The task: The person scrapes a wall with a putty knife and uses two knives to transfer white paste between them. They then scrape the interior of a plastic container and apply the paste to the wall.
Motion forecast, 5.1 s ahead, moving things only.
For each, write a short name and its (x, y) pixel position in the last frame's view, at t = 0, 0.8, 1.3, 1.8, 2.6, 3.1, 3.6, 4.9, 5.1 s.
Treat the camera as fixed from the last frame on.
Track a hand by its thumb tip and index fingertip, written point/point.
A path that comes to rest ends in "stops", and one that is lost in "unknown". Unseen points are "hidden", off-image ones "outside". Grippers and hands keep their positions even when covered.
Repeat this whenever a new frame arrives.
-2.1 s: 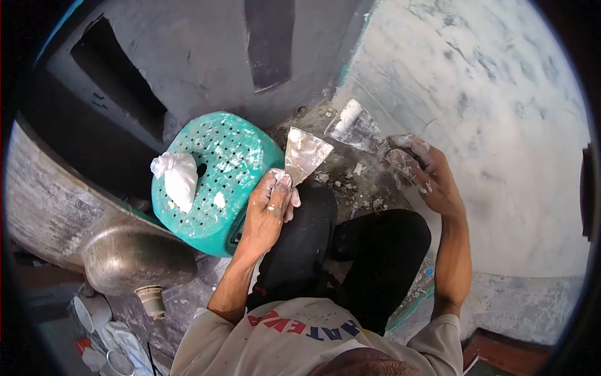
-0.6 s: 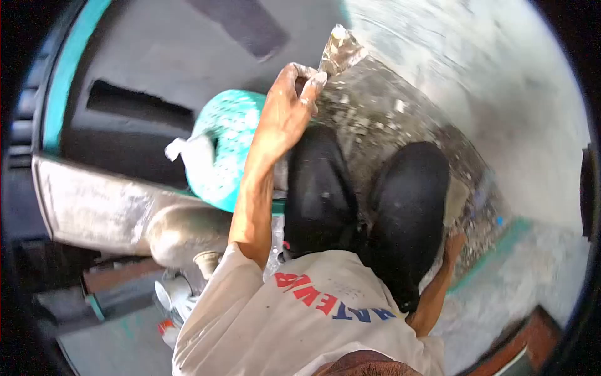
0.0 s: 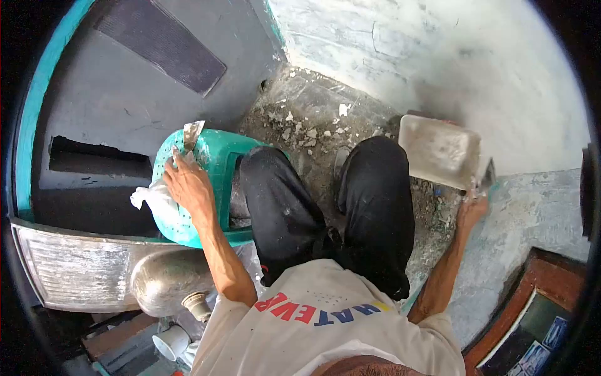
putty knife with dark blade: (485, 182) (429, 34) (346, 72) (366, 66) (360, 82) (346, 78) (375, 122) (361, 151) (356, 149)
white plastic container with red handle: (439, 151) (313, 65) (296, 74) (324, 104) (338, 114) (340, 106) (346, 137) (345, 128) (343, 127)
left hand: (193, 161)/(177, 152) (243, 103)/(253, 70) (243, 91)/(245, 73) (278, 103)/(279, 84) (302, 107)/(295, 88) (304, 106)/(298, 93) (332, 104)/(326, 103) (342, 137)/(336, 113) (341, 135)/(334, 113)
right hand: (470, 184)/(474, 182) (418, 51)/(424, 36) (374, 85)/(366, 74) (372, 81)/(373, 82) (374, 97)/(375, 95) (368, 98)/(369, 96) (387, 126)/(390, 114) (363, 161)/(362, 155) (359, 159)/(358, 154)

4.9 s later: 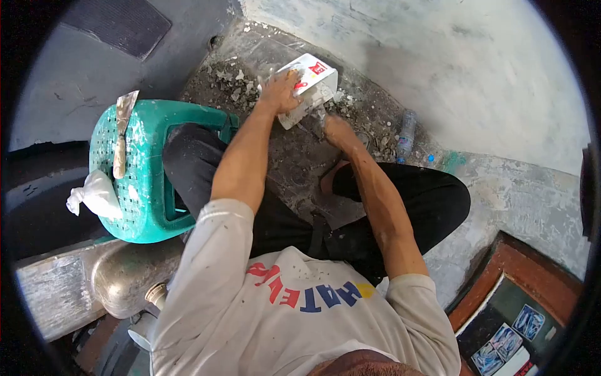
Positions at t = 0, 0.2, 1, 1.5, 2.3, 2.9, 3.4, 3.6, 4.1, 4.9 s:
putty knife with dark blade: (321, 115) (316, 112) (311, 108) hidden hidden hidden hidden hidden hidden hidden
left hand: (302, 99)/(296, 72) (300, 97)/(293, 72) (305, 95)/(292, 69) (316, 101)/(298, 75) (309, 98)/(297, 77) (306, 92)/(295, 73) (306, 94)/(293, 78) (305, 97)/(292, 80) (308, 100)/(293, 80) (306, 95)/(294, 74)
right hand: (323, 125)/(321, 119) (318, 124)/(318, 117) (312, 118)/(315, 117) (307, 120)/(311, 116) (316, 102)/(315, 98) (301, 120)/(302, 116) (304, 124)/(305, 119) (314, 111)/(316, 105) (312, 102)/(315, 95) (292, 123)/(292, 118)

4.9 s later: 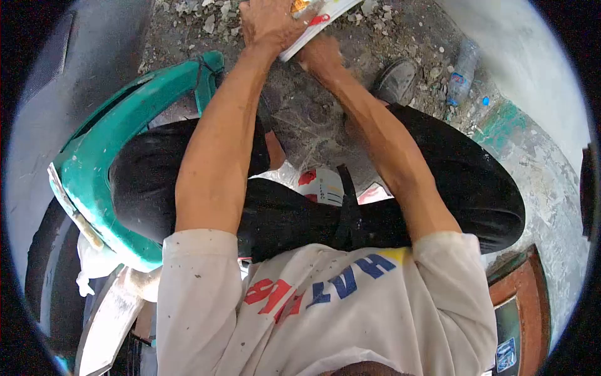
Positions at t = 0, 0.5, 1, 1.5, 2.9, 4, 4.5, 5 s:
putty knife with dark blade: hidden hidden (342, 42) outside (465, 48) (465, 123) (457, 133) (340, 262)
white plastic container with red handle: (315, 13) (317, 2) outside outside outside hidden hidden hidden
left hand: (316, 10)/outside (318, 5)/outside outside outside outside unknown
right hand: (299, 47)/(299, 39) (293, 40)/(296, 36) (339, 54)/(352, 29) outside (478, 72)/(465, 53) (496, 188)/(529, 166) (439, 190)/(472, 173) (386, 263)/(384, 262)

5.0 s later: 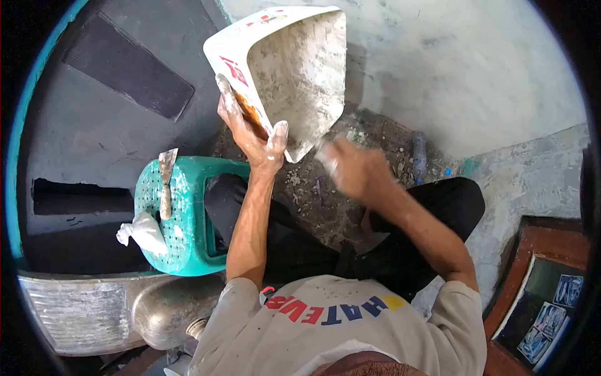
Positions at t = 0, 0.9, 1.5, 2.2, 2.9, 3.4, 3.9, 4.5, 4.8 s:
putty knife with dark blade: (322, 150) (323, 136) (309, 136) (364, 88) (334, 128) (345, 116) (301, 130) (326, 117) (324, 104)
white plastic container with red handle: (280, 77) (305, 85) (290, 91) (337, 98) (319, 93) (279, 81) (273, 78) (259, 81) (240, 86)
left hand: (291, 122)/(221, 83) (279, 153)/(247, 111) (271, 158)/(272, 129) (316, 124)/(299, 89) (308, 140)/(257, 84) (275, 147)/(221, 97) (286, 154)/(219, 103) (269, 162)/(233, 126) (269, 162)/(239, 130)
right hand: (337, 155)/(333, 147) (336, 166)/(339, 158) (334, 171)/(333, 152) (379, 120)/(380, 115) (354, 149)/(349, 133) (363, 137)/(361, 127) (324, 150)/(326, 132) (336, 144)/(339, 137) (337, 133)/(343, 119)

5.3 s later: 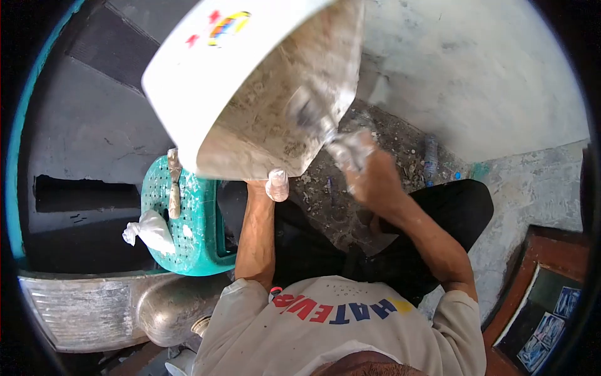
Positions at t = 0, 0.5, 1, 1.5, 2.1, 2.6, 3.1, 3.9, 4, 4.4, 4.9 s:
putty knife with dark blade: (324, 127) (315, 151) (312, 153) (324, 142) (353, 114) (356, 120) (321, 127) (323, 126) (321, 135) (348, 138) (311, 132)
white plastic container with red handle: (256, 80) (276, 75) (282, 67) (283, 81) (304, 64) (238, 59) (230, 73) (233, 77) (223, 81) (204, 83) (238, 76)
left hand: (281, 172)/(260, 141) (284, 160)/(219, 126) (313, 161)/(208, 104) (259, 158)/(251, 121) (318, 144)/(239, 93) (265, 119)/(171, 105) (222, 120)/(184, 100) (258, 152)/(195, 123) (246, 151)/(206, 141) (225, 141)/(182, 146) (208, 174)/(221, 143)
right hand: (338, 154)/(345, 143) (334, 167)/(337, 161) (329, 174)/(333, 164) (342, 169)/(343, 148) (369, 143)/(373, 131) (380, 140)/(376, 132) (340, 154)/(328, 129) (355, 148)/(344, 133) (346, 146)/(333, 143) (363, 156)/(362, 135) (335, 165)/(323, 139)

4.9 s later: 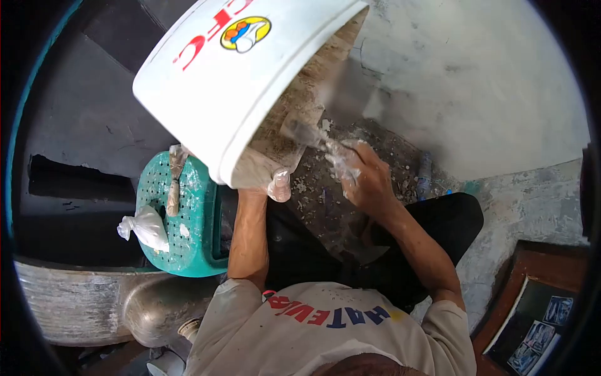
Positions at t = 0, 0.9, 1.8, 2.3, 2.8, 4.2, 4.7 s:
putty knife with dark blade: (319, 141) (382, 105) (427, 112) (434, 108) (428, 108) (424, 112) (444, 103)
white plastic container with red handle: (250, 80) (260, 79) (304, 93) (306, 91) (294, 87) (333, 107) (332, 107)
left hand: (210, 174)/(225, 145) (223, 107)/(211, 81) (253, 102)/(273, 84) (245, 102)/(279, 84) (234, 115)/(266, 84) (290, 108)/(311, 97) (291, 106)/(309, 99)
right hand: (340, 174)/(331, 149) (400, 126)/(396, 107) (430, 141)/(421, 124) (446, 127)/(440, 113) (437, 133)/(431, 121) (415, 139)/(415, 125) (444, 124)/(449, 107)

